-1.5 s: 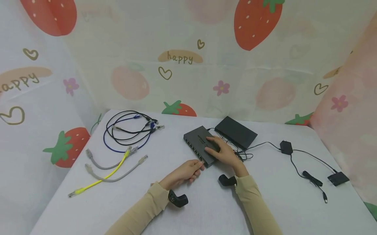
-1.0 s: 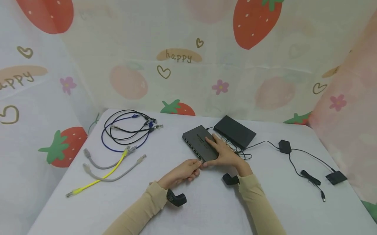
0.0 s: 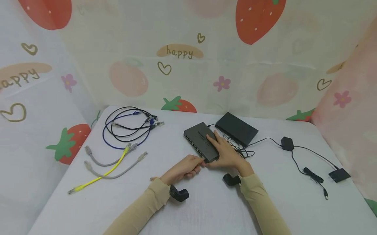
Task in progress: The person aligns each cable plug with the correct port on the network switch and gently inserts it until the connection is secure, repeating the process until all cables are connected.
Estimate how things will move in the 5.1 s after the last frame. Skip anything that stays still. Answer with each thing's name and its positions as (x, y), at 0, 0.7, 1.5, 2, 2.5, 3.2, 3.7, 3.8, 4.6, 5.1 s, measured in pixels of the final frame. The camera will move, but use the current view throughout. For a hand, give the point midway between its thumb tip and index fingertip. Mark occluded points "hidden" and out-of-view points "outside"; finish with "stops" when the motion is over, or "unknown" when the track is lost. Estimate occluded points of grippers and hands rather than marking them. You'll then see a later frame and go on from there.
orange ethernet cable: (154, 178) (157, 175) (159, 172) (180, 174) stops
light gray ethernet cable: (115, 178) (115, 178) (115, 178) (115, 178) (115, 178) (93, 177) (90, 173) (89, 173) (96, 150) (144, 120)
left hand: (201, 160) (200, 159) (199, 157) (174, 143) (143, 143) (140, 155) (138, 144) (137, 142) (141, 122) (145, 120)

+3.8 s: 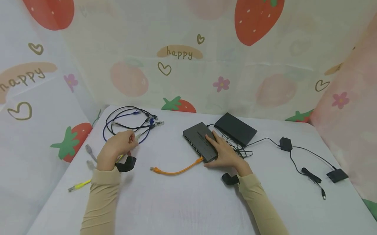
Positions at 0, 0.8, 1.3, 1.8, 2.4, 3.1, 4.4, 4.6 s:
light gray ethernet cable: (91, 165) (100, 142) (146, 116) (152, 118) (166, 130) (149, 195) (168, 198) (170, 199)
left hand: (137, 141) (141, 121) (145, 119) (153, 122) (166, 132) (182, 148) (191, 153) (191, 154)

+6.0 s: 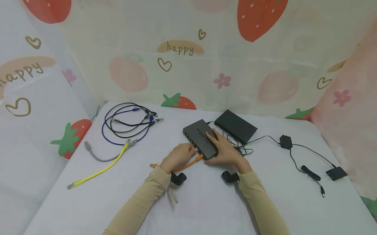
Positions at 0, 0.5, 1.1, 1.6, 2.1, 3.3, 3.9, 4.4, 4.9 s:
light gray ethernet cable: (169, 189) (175, 173) stops
yellow ethernet cable: (103, 171) (103, 171) (103, 171) (117, 160) (116, 160) (130, 135) (152, 141) (161, 143) (178, 142)
left hand: (193, 150) (183, 146) (152, 138) (128, 144) (127, 147) (136, 133) (160, 139) (168, 141) (178, 142)

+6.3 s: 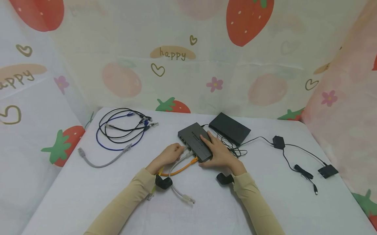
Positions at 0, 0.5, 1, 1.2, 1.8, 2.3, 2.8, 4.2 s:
yellow ethernet cable: (160, 172) (162, 169) (161, 172) (181, 149) (164, 166) stops
darker gray ethernet cable: (103, 166) (103, 166) (103, 166) (103, 166) (103, 166) (103, 166) (95, 166) (96, 159)
left hand: (182, 148) (184, 146) (184, 147) (183, 147) (169, 148) (145, 142) (131, 144) (129, 134)

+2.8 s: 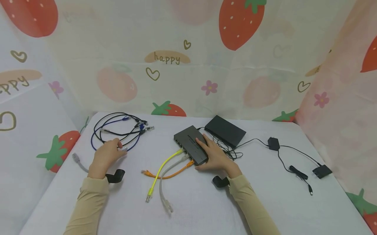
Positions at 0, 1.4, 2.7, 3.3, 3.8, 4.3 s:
darker gray ethernet cable: (85, 170) (87, 162) (119, 161) (133, 160) (138, 159) (141, 160)
left hand: (126, 148) (124, 138) (159, 144) (170, 145) (173, 144) (173, 143)

